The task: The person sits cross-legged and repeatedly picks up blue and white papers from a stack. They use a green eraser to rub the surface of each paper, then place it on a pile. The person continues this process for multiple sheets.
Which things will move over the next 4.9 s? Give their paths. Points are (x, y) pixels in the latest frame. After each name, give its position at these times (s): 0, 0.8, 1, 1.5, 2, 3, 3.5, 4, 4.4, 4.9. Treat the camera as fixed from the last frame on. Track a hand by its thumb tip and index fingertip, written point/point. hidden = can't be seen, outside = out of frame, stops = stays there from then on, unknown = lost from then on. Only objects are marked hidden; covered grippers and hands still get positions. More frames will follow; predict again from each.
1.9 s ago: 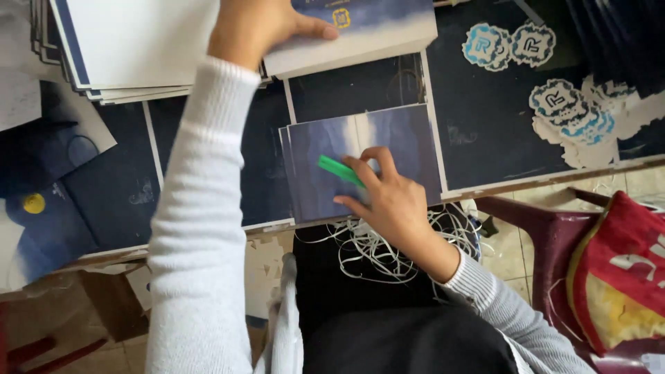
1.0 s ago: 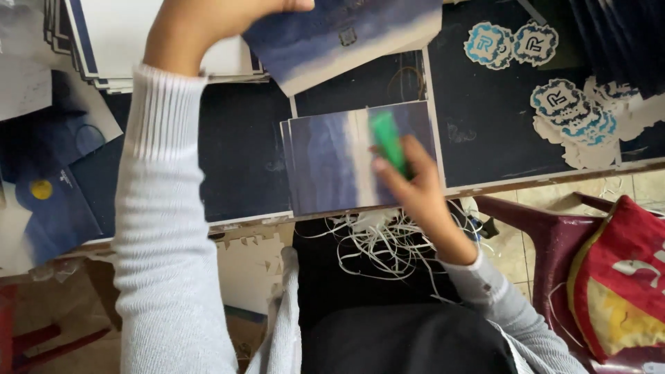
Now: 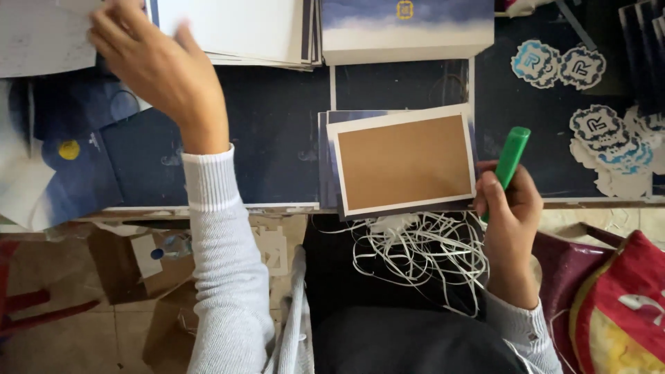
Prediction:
green highlighter pen: (507, 166) (390, 156) (534, 122) (600, 185) (374, 239) (416, 248) (540, 229) (473, 295) (460, 221) (499, 214)
blue and white gatefold invitation sheet: (231, 26) (371, 52) (438, 46) (578, 85) (456, 137) (460, 160) (293, 142) (128, 115) (318, 197) (373, 221)
blue and white gatefold invitation sheet: hidden (299, 66) (307, 58) outside (237, 33) stops
thin white tape backing strips: hidden hidden hidden hidden hidden hidden (433, 173) (445, 304) hidden hidden
left hand: (184, 15)/(126, 4) (304, 91)/(246, 66) (291, 77)/(236, 65) (187, 8)/(142, 6) (359, 190)/(380, 207) (359, 271)/(414, 210) (227, 163)/(238, 158) (46, 186)/(31, 180) (285, 123)/(279, 124) (334, 139)/(324, 151)
right hand: (490, 173)/(483, 171) (403, 125)/(405, 122) (502, 101)/(528, 102) outside (390, 210)/(386, 207) (380, 236)/(396, 234) (481, 240)/(500, 238) (468, 318)/(472, 303) (461, 234)/(466, 221) (457, 258)/(464, 233)

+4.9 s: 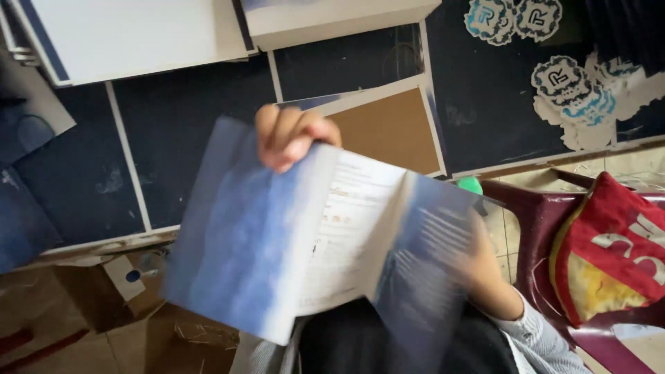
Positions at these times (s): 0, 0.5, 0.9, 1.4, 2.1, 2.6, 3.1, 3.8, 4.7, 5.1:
green highlighter pen: (470, 188) (526, 189) (588, 190) (453, 179) (432, 151) (432, 148) (438, 147) (435, 146) (474, 129) (466, 144)
blue and white gatefold invitation sheet: (332, 234) (487, 181) (432, 252) (360, 173) (357, 153) (355, 151) (356, 153) (356, 154) (355, 152) (350, 147)
left hand: (274, 148)/(268, 161) (374, 166)/(375, 120) (299, 170)/(328, 155) (294, 191)/(281, 198) (290, 165)/(285, 177) (290, 162)/(285, 172) (290, 155)/(284, 169) (289, 157)/(284, 167) (298, 157)/(281, 168) (290, 157)/(277, 167)
right hand: (433, 239)/(438, 212) (580, 210)/(609, 213) (533, 178)/(554, 178) (437, 159)/(442, 130) (425, 140)/(426, 112) (423, 141)/(425, 112) (428, 143)/(427, 116) (427, 147)/(426, 114) (432, 144)/(441, 119) (434, 178)/(439, 166)

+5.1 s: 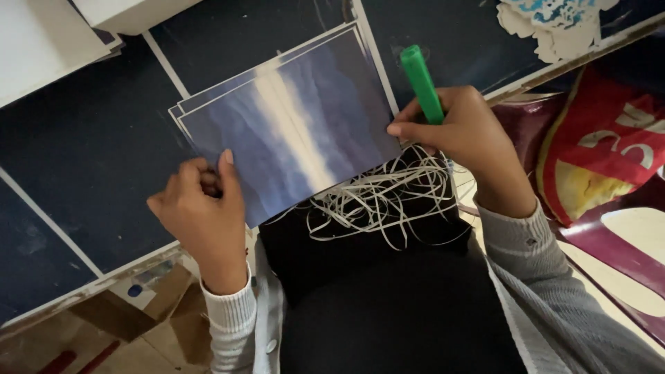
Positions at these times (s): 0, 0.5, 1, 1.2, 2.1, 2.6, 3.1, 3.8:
green highlighter pen: (424, 88) (402, 98) (350, 55) (321, 11) (299, 260) (334, 127) (232, 155) hidden
left hand: (226, 155)/(214, 172) (225, 152)/(215, 172) (222, 148)/(209, 180) (221, 147)/(210, 182) (289, 209)/(216, 160) (240, 217)/(219, 233) (237, 214)/(211, 211) (240, 220)/(240, 175)
right hand: (396, 138)/(399, 121) (388, 136)/(413, 123) (371, 56)/(352, 37) (344, 15)/outside (320, 237)/(291, 242) (323, 163)/(345, 110) (309, 170)/(257, 150) (322, 206)/(323, 202)

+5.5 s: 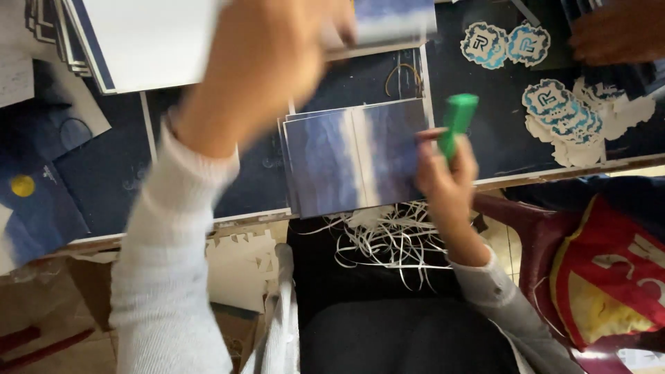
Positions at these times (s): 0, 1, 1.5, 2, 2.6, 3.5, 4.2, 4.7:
green highlighter pen: (455, 125) (485, 143) (482, 145) (317, 224) (453, 181) (458, 269) (502, 162) (555, 164)
blue invitation cover with brown cardboard back: (379, 19) (375, 143) stops
blue and white gatefold invitation sheet: (161, 42) (175, 55) (115, 70) (371, 112) (345, 212) (14, 358) (329, 215) (366, 208)
left hand: (351, 42)/(329, 70) (150, 60)/(95, 67) (123, 92)/(71, 75) (324, 185)/(332, 181) (326, 202)/(319, 184) (35, 264)/(9, 238) (154, 188)/(265, 138) (294, 199)/(309, 194)
right hand: (424, 148)/(426, 141) (462, 149)/(453, 153) (434, 148)/(438, 150) (332, 199)/(333, 187) (392, 232)/(407, 220) (451, 316)/(429, 244) (452, 186)/(456, 174) (494, 186)/(528, 161)

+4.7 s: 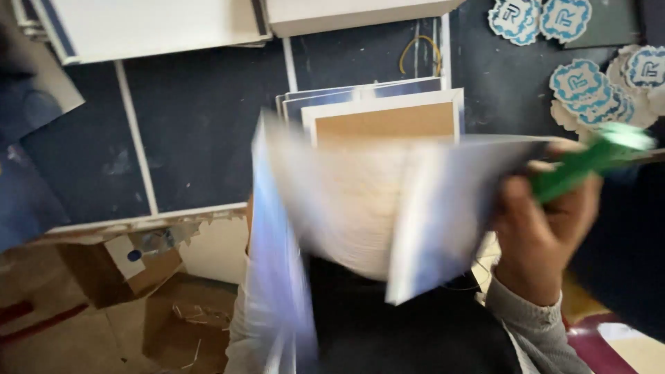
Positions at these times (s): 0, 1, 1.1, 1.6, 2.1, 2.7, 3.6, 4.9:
green highlighter pen: (587, 163) (472, 141) (468, 140) (468, 139) (471, 134) (481, 135) (476, 129) (444, 129)
blue and white gatefold invitation sheet: (379, 213) (383, 152) (380, 153) (381, 150) (385, 147) (385, 150) (379, 152) (365, 153)
left hand: (294, 193)/(310, 186) (317, 160)/(308, 174) (316, 162)/(308, 177) (315, 162)/(306, 174) (317, 159)/(309, 171) (320, 147)/(310, 165) (311, 154)/(304, 169) (307, 155)/(286, 180)
right hand: (515, 185)/(556, 157) (455, 136)/(464, 118) (453, 137)/(460, 115) (457, 134)/(462, 114) (457, 130)/(462, 112) (457, 128)/(465, 120) (449, 125)/(458, 113) (431, 126)/(441, 110)

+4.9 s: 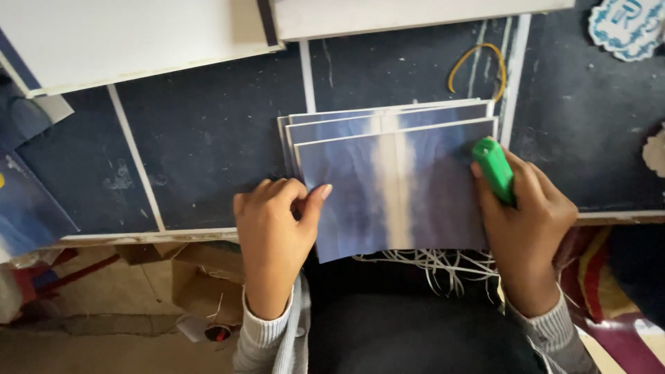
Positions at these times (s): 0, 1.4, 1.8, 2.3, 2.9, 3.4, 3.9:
green highlighter pen: (496, 170) (518, 184) (522, 187) (481, 120) (281, 126) (346, 287) (456, 194)
blue and white gatefold invitation sheet: (395, 192) (387, 178) (392, 178) (394, 186) (411, 185) (394, 189) (371, 186)
left hand: (327, 188)/(302, 217) (340, 188)/(297, 197) (346, 188)/(297, 198) (348, 189)/(293, 199) (232, 215)/(240, 236) (356, 247)/(331, 189) (288, 238)/(278, 236)
right hand: (480, 163)/(496, 147) (478, 211)/(490, 228) (488, 208)/(526, 190) (485, 134)/(488, 110) (301, 141)/(279, 118) (375, 289)/(358, 279) (435, 220)/(493, 195)

